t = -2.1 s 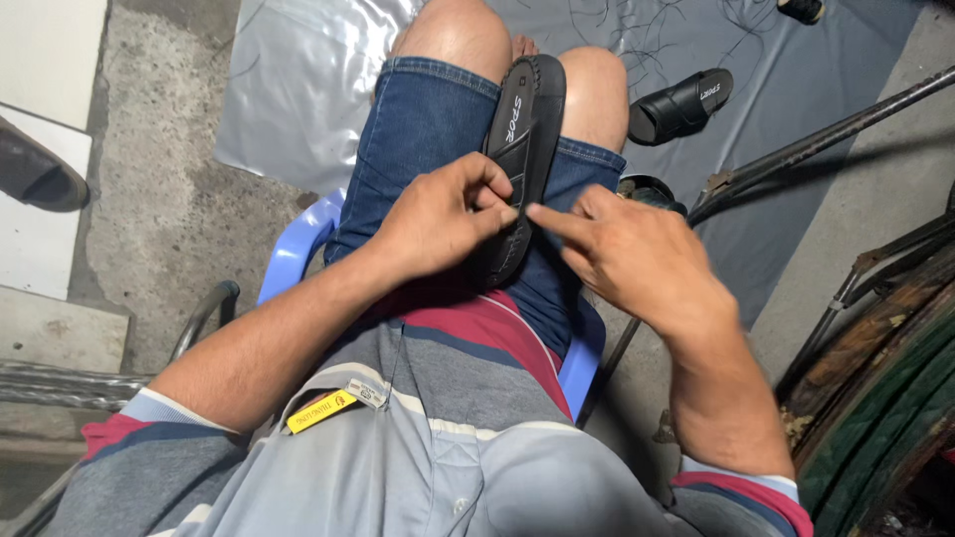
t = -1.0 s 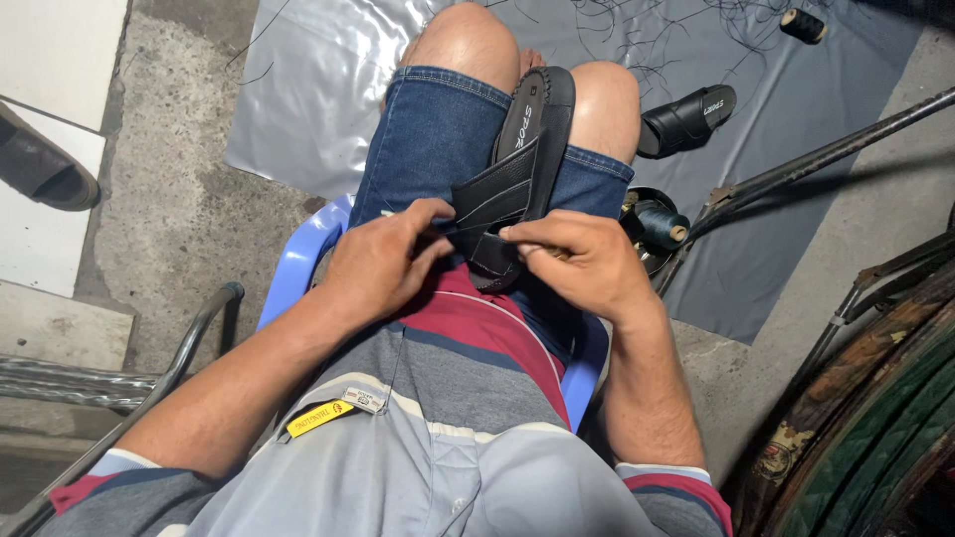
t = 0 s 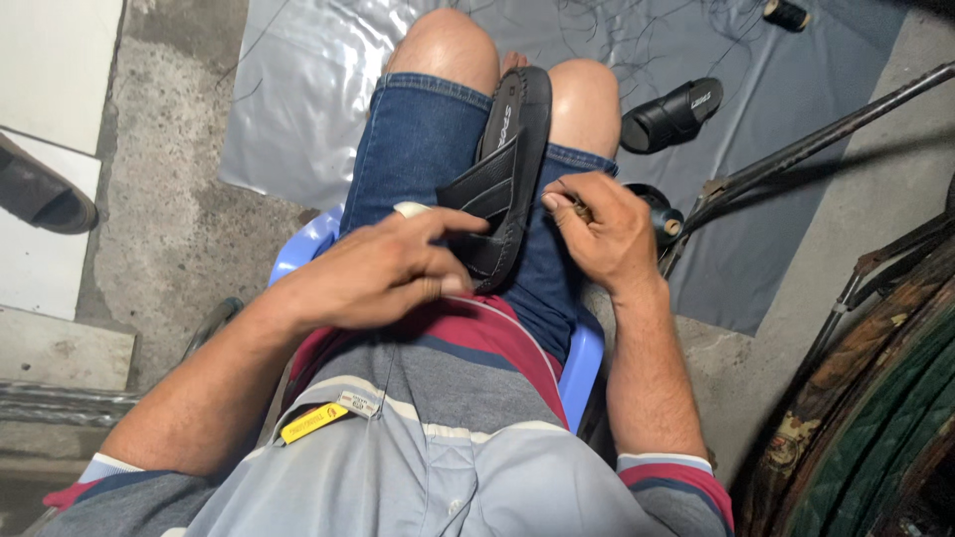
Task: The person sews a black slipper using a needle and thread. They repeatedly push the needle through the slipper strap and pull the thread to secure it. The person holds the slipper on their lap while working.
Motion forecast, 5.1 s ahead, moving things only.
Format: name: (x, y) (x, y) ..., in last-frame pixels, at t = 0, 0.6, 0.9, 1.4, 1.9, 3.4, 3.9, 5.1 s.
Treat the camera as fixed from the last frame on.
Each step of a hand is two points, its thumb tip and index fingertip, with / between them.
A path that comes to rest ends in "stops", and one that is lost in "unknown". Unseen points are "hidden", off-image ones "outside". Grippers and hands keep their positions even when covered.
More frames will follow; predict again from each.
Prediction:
wooden-handled sewing awl: (579, 209) (582, 223) (582, 229) (554, 218) (525, 206) (523, 203) stops
black sewing thread: (534, 206) (522, 204) (528, 215) (393, 352) (398, 353) hidden hidden hidden
left hand: (460, 289)/(464, 292) (469, 216)/(480, 189) (463, 223)/(478, 192) (117, 143)/(99, 173) (464, 241)/(467, 201) (492, 200)/(508, 123) (498, 188)/(519, 131) (500, 181)/(521, 129)
right hand: (548, 196)/(546, 191) (541, 207)/(533, 195) (546, 218)/(543, 215) (604, 209)/(582, 181) (555, 224)/(530, 207) (555, 220)/(530, 206) (562, 216)/(535, 203) (546, 208)/(530, 205)

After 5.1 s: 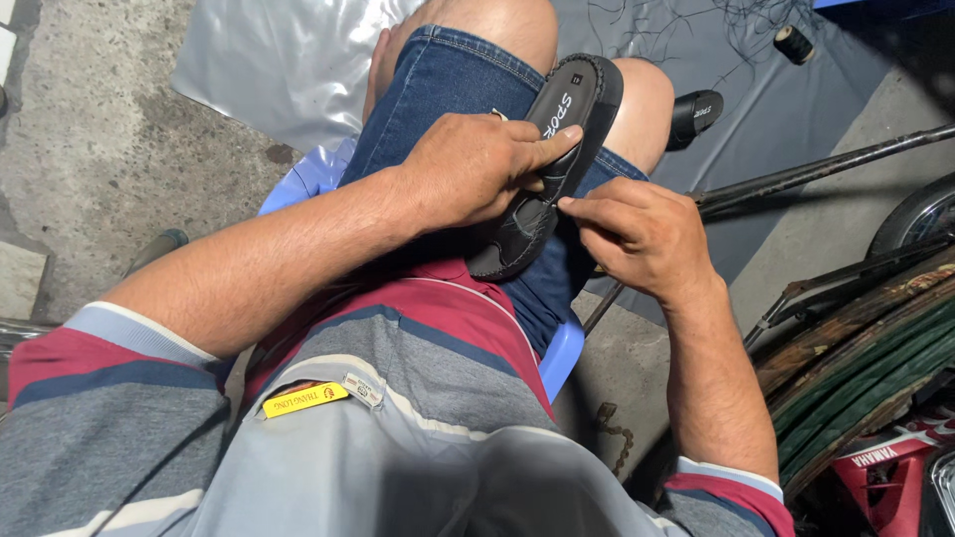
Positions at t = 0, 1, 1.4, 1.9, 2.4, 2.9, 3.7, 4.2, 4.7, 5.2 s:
wooden-handled sewing awl: (554, 203) (539, 202) (543, 210) (552, 212) (548, 206) (577, 218) (620, 234) (595, 248) (751, 228) (633, 225)
black sewing thread: hidden hidden hidden (530, 217) (532, 204) (404, 361) (566, 222) (513, 236) (517, 212) (582, 204)
left hand: (541, 181)/(577, 131) (536, 183)/(570, 134) (530, 242)/(529, 225) (498, 252)/(501, 238) (519, 206)/(520, 184) (535, 223)/(565, 198) (475, 245)/(475, 216) (483, 270)/(498, 222) (498, 214)/(498, 206) (497, 254)/(493, 248)
right hand: (580, 217)/(566, 212) (563, 222)/(564, 213) (565, 222)/(560, 211) (572, 227)/(566, 218) (569, 222)/(564, 215) (578, 243)/(565, 222) (578, 226)/(580, 221) (554, 240)/(546, 229) (832, 185)/(812, 180) (598, 200)/(598, 195)

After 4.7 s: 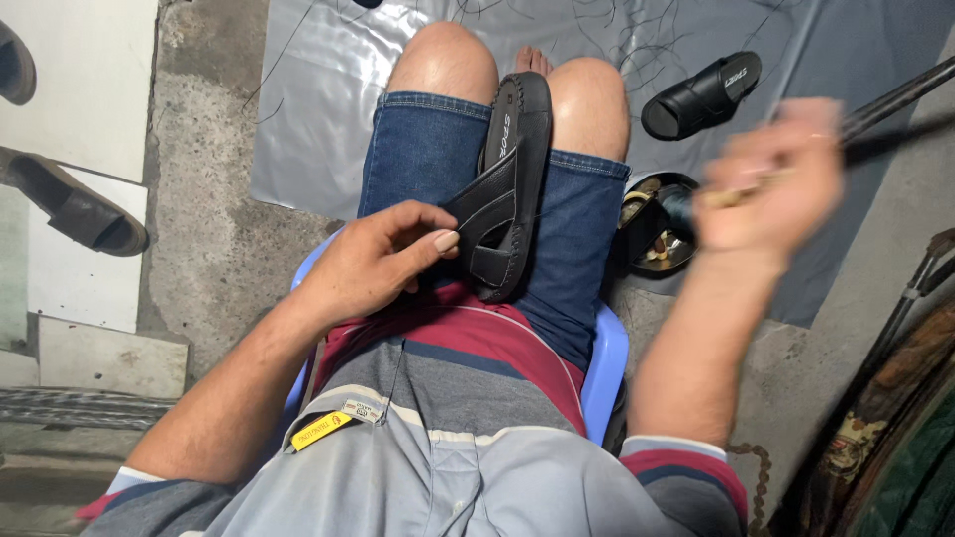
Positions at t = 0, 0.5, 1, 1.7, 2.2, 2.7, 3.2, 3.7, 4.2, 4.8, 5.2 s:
black cross-strap SPORT slipper: (504, 186) (507, 192) (506, 197) (506, 210) (506, 225) (527, 208) (541, 190) (572, 176) (544, 194) (489, 197) (488, 180)
wooden-handled sewing awl: (742, 189) (594, 218) (601, 210) (723, 248) (528, 289) (539, 287) (528, 284) (682, 175) (572, 111) (543, 173) (524, 213)
black sewing thread: (466, 233) (536, 211) (529, 217) (439, 314) (504, 327) (508, 380) (521, 376) (595, 168) hidden hidden hidden
left hand: (449, 238)/(456, 231) (459, 275)/(463, 270) (490, 272)/(481, 225) (427, 339)/(434, 345) (492, 454)/(472, 425) (494, 193)/(509, 197) (504, 216)/(508, 224) (534, 182)/(541, 173) unknown
right hand: (820, 120)/(789, 122) (553, 204)/(548, 199) (562, 200)/(555, 193) (702, 234)/(743, 202) (498, 281)/(515, 248) (519, 288)/(521, 242) (506, 285)/(513, 243) (625, 175)/(624, 144) (543, 111)/(541, 75) (531, 156)/(517, 119) (551, 226)/(534, 211)

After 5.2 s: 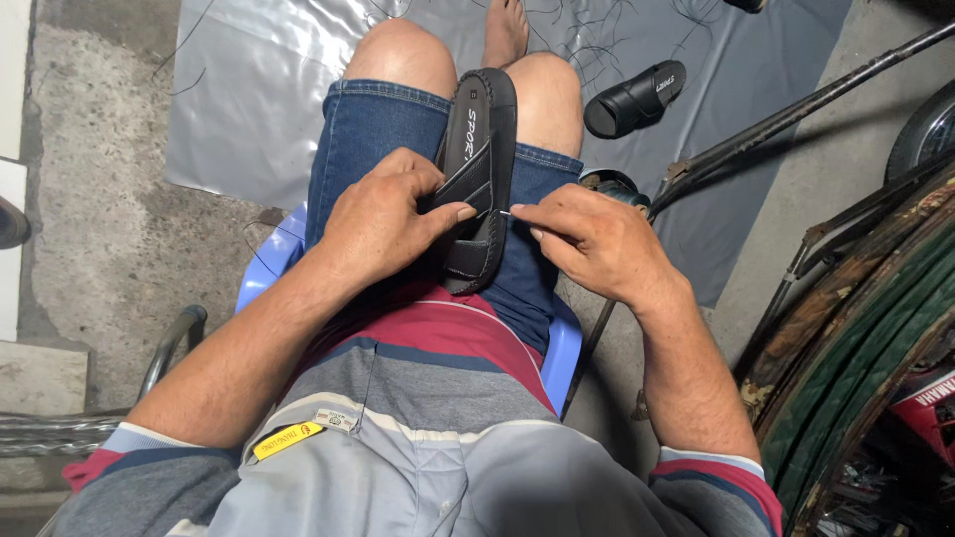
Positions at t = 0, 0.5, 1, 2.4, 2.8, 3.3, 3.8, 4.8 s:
black cross-strap SPORT slipper: (479, 182) (480, 177) (481, 178) (479, 177) (482, 175) (486, 183) (495, 173) (495, 171)
black sewing thread: hidden hidden hidden hidden hidden (419, 210) (483, 175) (468, 198)
left hand: (464, 209)/(446, 196) (463, 207)/(449, 200) (464, 203)/(453, 200) (477, 217)/(483, 167) (480, 216)/(488, 168) (392, 208)/(394, 198) (457, 172)/(465, 160) (451, 205)/(458, 168)
right hand: (534, 227)/(517, 212) (528, 222)/(505, 209) (530, 223)/(504, 207) (514, 223)/(498, 209) (492, 213)/(502, 209) (507, 220)/(503, 207) (509, 222)/(508, 204) (517, 223)/(509, 161)

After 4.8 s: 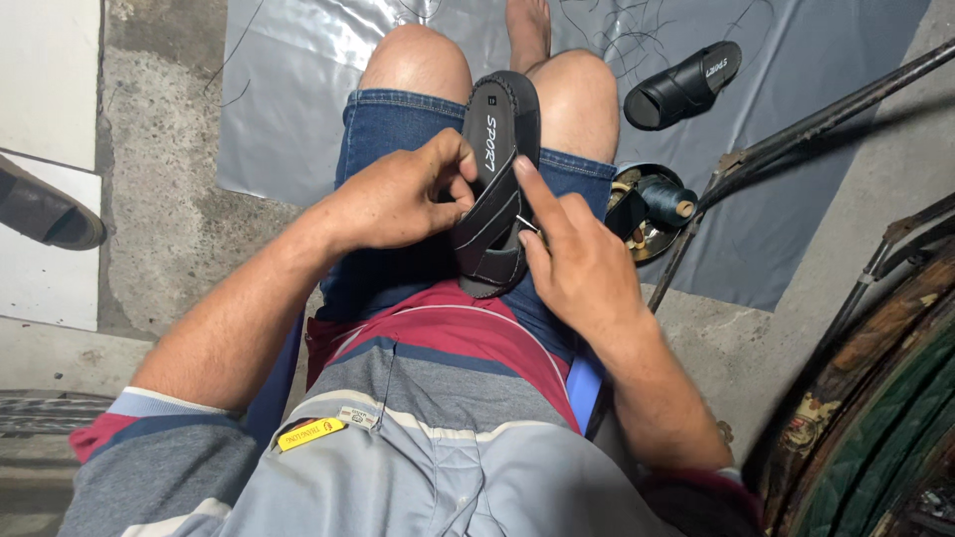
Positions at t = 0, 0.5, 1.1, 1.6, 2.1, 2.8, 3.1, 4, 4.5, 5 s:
black cross-strap SPORT slipper: (497, 185) (480, 190) (504, 200) (511, 213) (509, 212) (501, 193) (513, 204) (509, 210) (503, 221) (503, 231)
left hand: (461, 217)/(467, 178) (465, 201)/(458, 171) (374, 178)/(381, 169) (355, 228)/(362, 226) (410, 209)/(420, 209) (474, 193)/(472, 161) (488, 193)/(497, 153) (467, 205)/(530, 181) (453, 203)/(521, 180) (452, 214)/(519, 185)
right hand: (526, 235)/(516, 172) (523, 232)/(503, 182) (526, 235)/(520, 194) (530, 237)/(527, 212) (525, 231)/(521, 213) (523, 230)/(520, 209) (528, 235)/(522, 213) (536, 252)/(516, 213) stops

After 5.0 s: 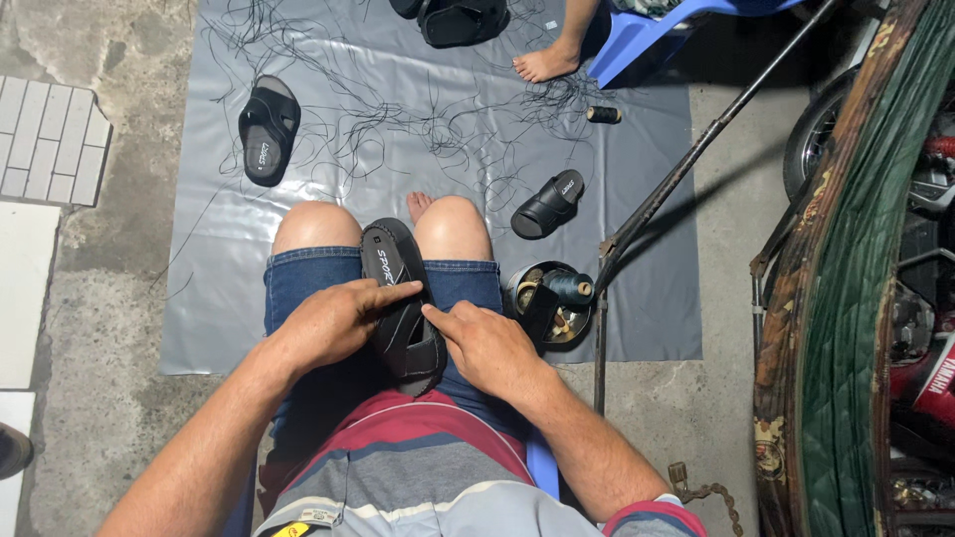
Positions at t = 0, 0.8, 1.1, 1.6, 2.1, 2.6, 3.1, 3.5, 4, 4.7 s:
black cross-strap SPORT slipper: (401, 307) (398, 308) (392, 297) (393, 267) (393, 267) (396, 292) (400, 300) (404, 311) (413, 305) (416, 302)
wooden-handled sewing awl: hidden hidden (500, 276) (463, 299) (489, 307) (486, 323) (471, 320) (457, 317) (469, 311) (471, 315)
black sewing thread: hidden hidden (463, 296) (456, 302) (438, 309) (430, 338) hidden hidden hidden hidden
left hand: (374, 319)/(420, 285) (366, 326)/(415, 290) (347, 323)/(379, 284) (451, 313)/(456, 302) (410, 315)/(413, 312) (406, 361)/(406, 359) (339, 362)/(353, 322) (302, 392)/(303, 403) (34, 311)/(23, 289) (401, 332)/(409, 331)
right hand: (448, 336)/(427, 311) (499, 323)/(471, 296) (540, 299)/(510, 271) (509, 316)/(466, 286) (455, 309)/(467, 332) (446, 333)/(446, 336) (600, 271)/(597, 250) (437, 316)/(435, 310) (447, 308)/(443, 305) (445, 305)/(443, 300)

